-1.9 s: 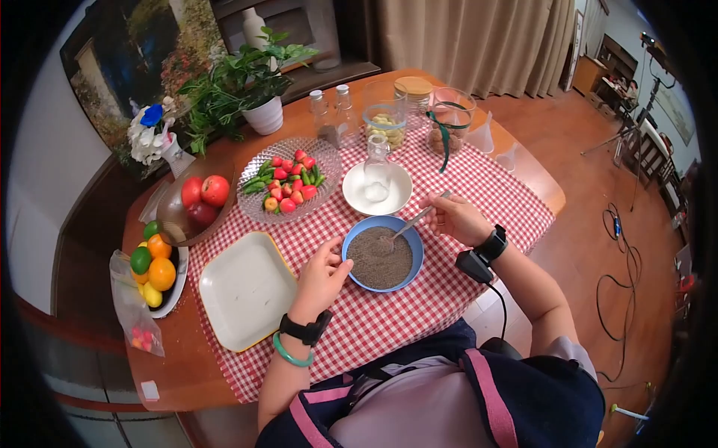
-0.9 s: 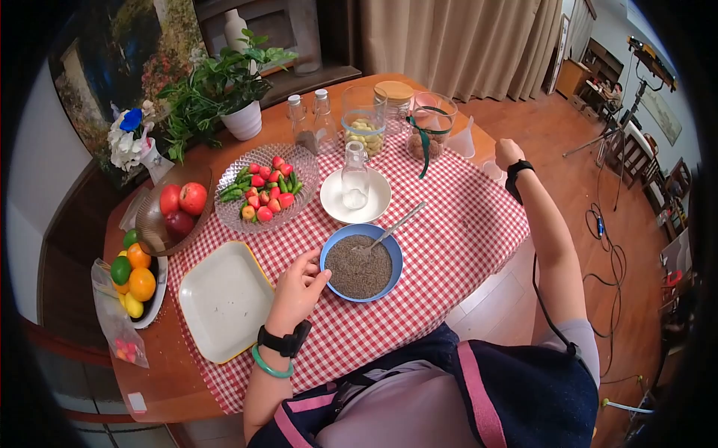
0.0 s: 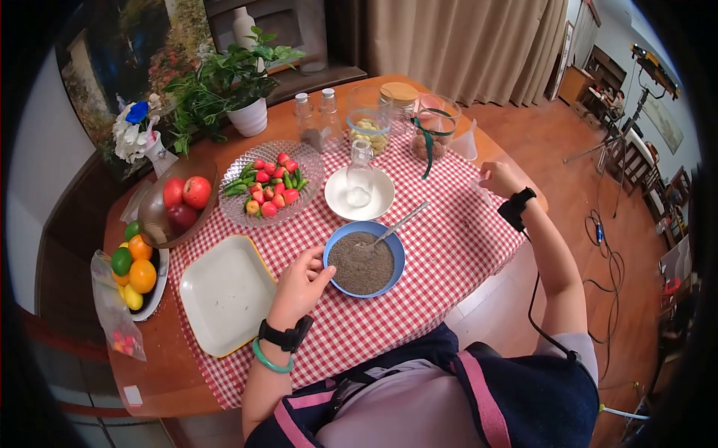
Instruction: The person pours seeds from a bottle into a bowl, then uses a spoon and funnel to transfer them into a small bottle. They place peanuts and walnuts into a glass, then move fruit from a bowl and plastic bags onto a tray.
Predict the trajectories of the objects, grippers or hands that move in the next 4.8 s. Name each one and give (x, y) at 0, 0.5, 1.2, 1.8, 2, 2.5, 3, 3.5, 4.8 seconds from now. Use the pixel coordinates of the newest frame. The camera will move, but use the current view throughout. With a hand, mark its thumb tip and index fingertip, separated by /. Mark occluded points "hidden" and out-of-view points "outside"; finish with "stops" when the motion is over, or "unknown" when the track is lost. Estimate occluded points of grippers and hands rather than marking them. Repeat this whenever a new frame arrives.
metal spoon: (394, 228) (394, 228) (392, 229) (387, 225) (385, 223) (389, 224) (397, 178) (410, 93) (397, 85)
small clear plastic funnel: (480, 177) (369, 109) (363, 130) stops
left hand: (330, 270)/(324, 250) (330, 269)/(322, 251) (333, 270)/(323, 250) (332, 270)/(323, 251) (330, 269)/(321, 248) (306, 248)/(301, 233) (289, 225)/(293, 226) (285, 237)/(290, 236) (286, 239)/(290, 238)
right hand: (482, 183)/(484, 176) (388, 122)/(388, 117) (412, 191)/(418, 182) (408, 196)/(395, 212) (423, 181)/(410, 201) (425, 181)/(414, 198) (441, 128)/(428, 148) (461, 61)/(444, 74) (436, 49)/(422, 72)

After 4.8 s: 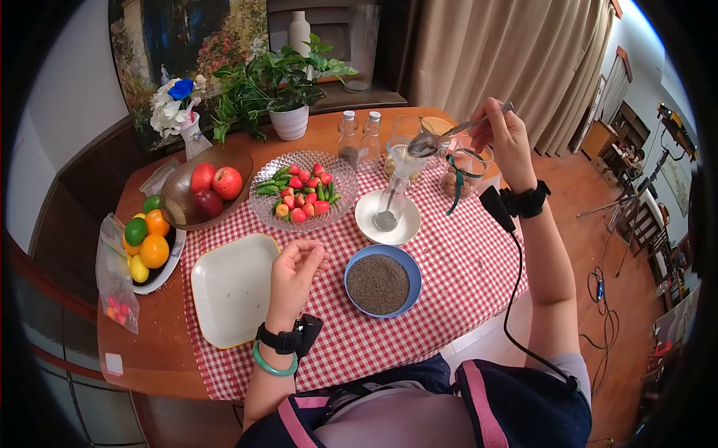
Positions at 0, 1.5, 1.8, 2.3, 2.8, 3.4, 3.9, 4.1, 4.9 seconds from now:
metal spoon: (455, 130) (416, 249) (416, 248) (457, 150) (457, 137) (462, 125) (465, 127) (444, 193) (412, 253)
right hand: (491, 101)/(474, 119) (443, 219)/(429, 236) (444, 215)/(431, 232) (501, 128)/(485, 139) (498, 112)/(481, 124) (504, 98)/(484, 112) (506, 112)/(480, 124) (483, 159)/(461, 180) (421, 231)/(408, 253)

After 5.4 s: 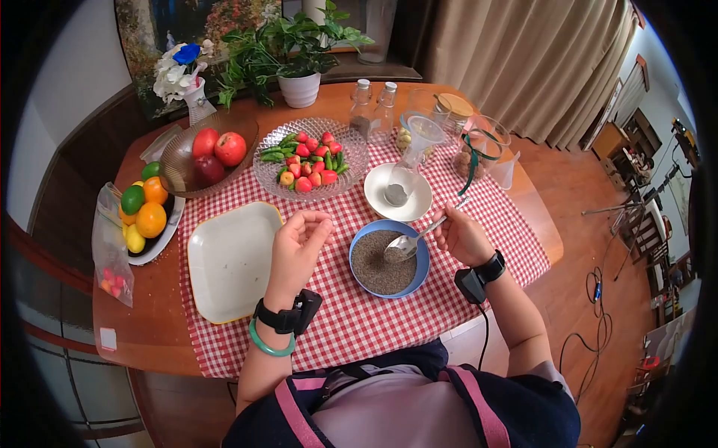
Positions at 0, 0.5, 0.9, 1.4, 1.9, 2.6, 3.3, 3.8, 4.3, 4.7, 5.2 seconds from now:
metal spoon: (427, 230) (471, 156) (483, 111) (481, 109) (433, 215) (425, 231) (481, 126) (474, 114) (480, 115) (446, 199) (426, 232)
right hand: (453, 201)/(436, 219) (507, 135)/(489, 145) (521, 94)/(498, 100) (508, 94)/(484, 103) (457, 183)/(439, 206) (447, 203)/(433, 222) (518, 112)/(497, 118) (516, 94)/(492, 103) (506, 100)/(482, 108) (480, 169)/(457, 185) (444, 208)/(425, 227)

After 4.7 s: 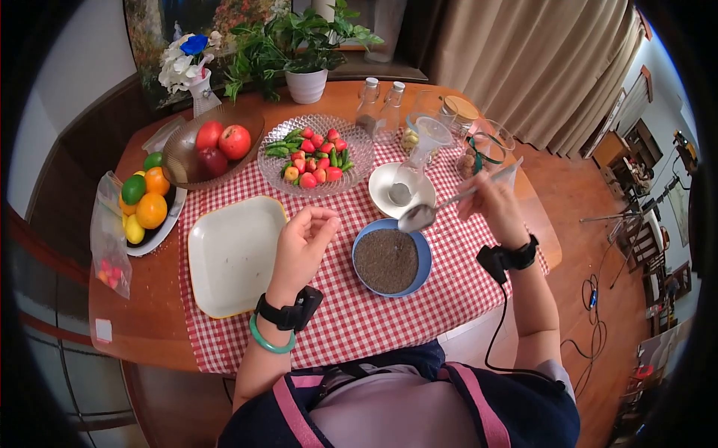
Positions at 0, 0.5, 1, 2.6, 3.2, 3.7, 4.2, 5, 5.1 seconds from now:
metal spoon: (452, 200) (430, 232) (428, 229) (494, 115) (435, 224) (429, 234) (461, 183) (487, 113) (489, 108)
right hand: (487, 172)/(463, 187) (448, 209)/(429, 228) (455, 200)/(438, 217) (523, 110)/(499, 108) (450, 207)/(435, 221) (455, 207)/(439, 223) (495, 158)/(478, 168) (526, 94)/(506, 101) (528, 89)/(507, 97)

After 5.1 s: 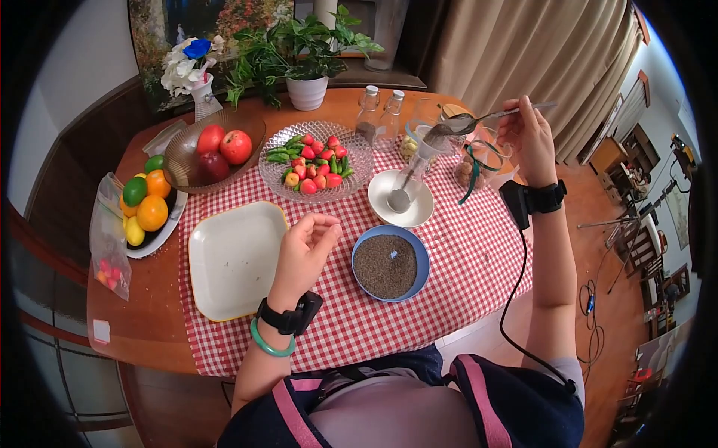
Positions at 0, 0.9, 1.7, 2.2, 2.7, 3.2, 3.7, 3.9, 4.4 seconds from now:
metal spoon: (487, 116) (436, 226) (421, 242) (446, 210) (487, 127) (483, 129) (440, 229) (435, 235) (426, 246)
right hand: (525, 98)/(505, 106) (454, 209)/(440, 219) (446, 222)/(429, 234) (478, 186)/(459, 196) (523, 116)/(501, 120) (506, 122)/(486, 125) (467, 204)/(448, 219) (456, 216)/(439, 232) (452, 223)/(434, 235)

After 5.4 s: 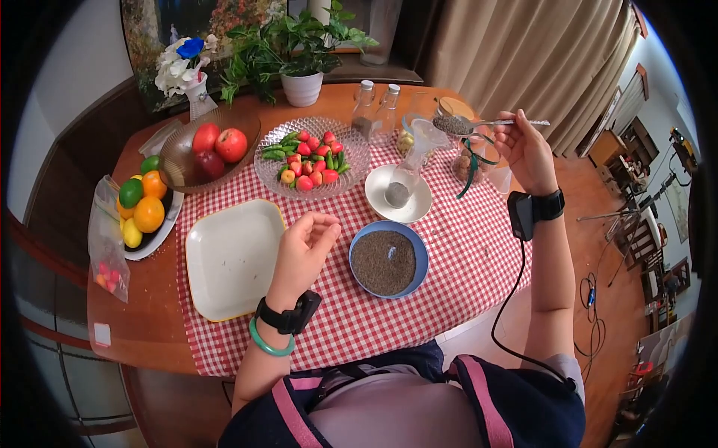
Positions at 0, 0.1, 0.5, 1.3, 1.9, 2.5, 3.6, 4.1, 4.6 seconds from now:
metal spoon: (487, 123) (487, 120) (486, 114) (432, 222) (422, 244) (464, 173) (494, 129) (431, 226) (425, 247)
right hand: (523, 112)/(500, 115) (523, 109)/(499, 112) (514, 99)/(492, 106) (452, 210)/(435, 216) (444, 223)/(428, 236) (494, 157)/(478, 162) (526, 130)/(499, 128) (455, 215)/(436, 222) (450, 225)/(435, 238)

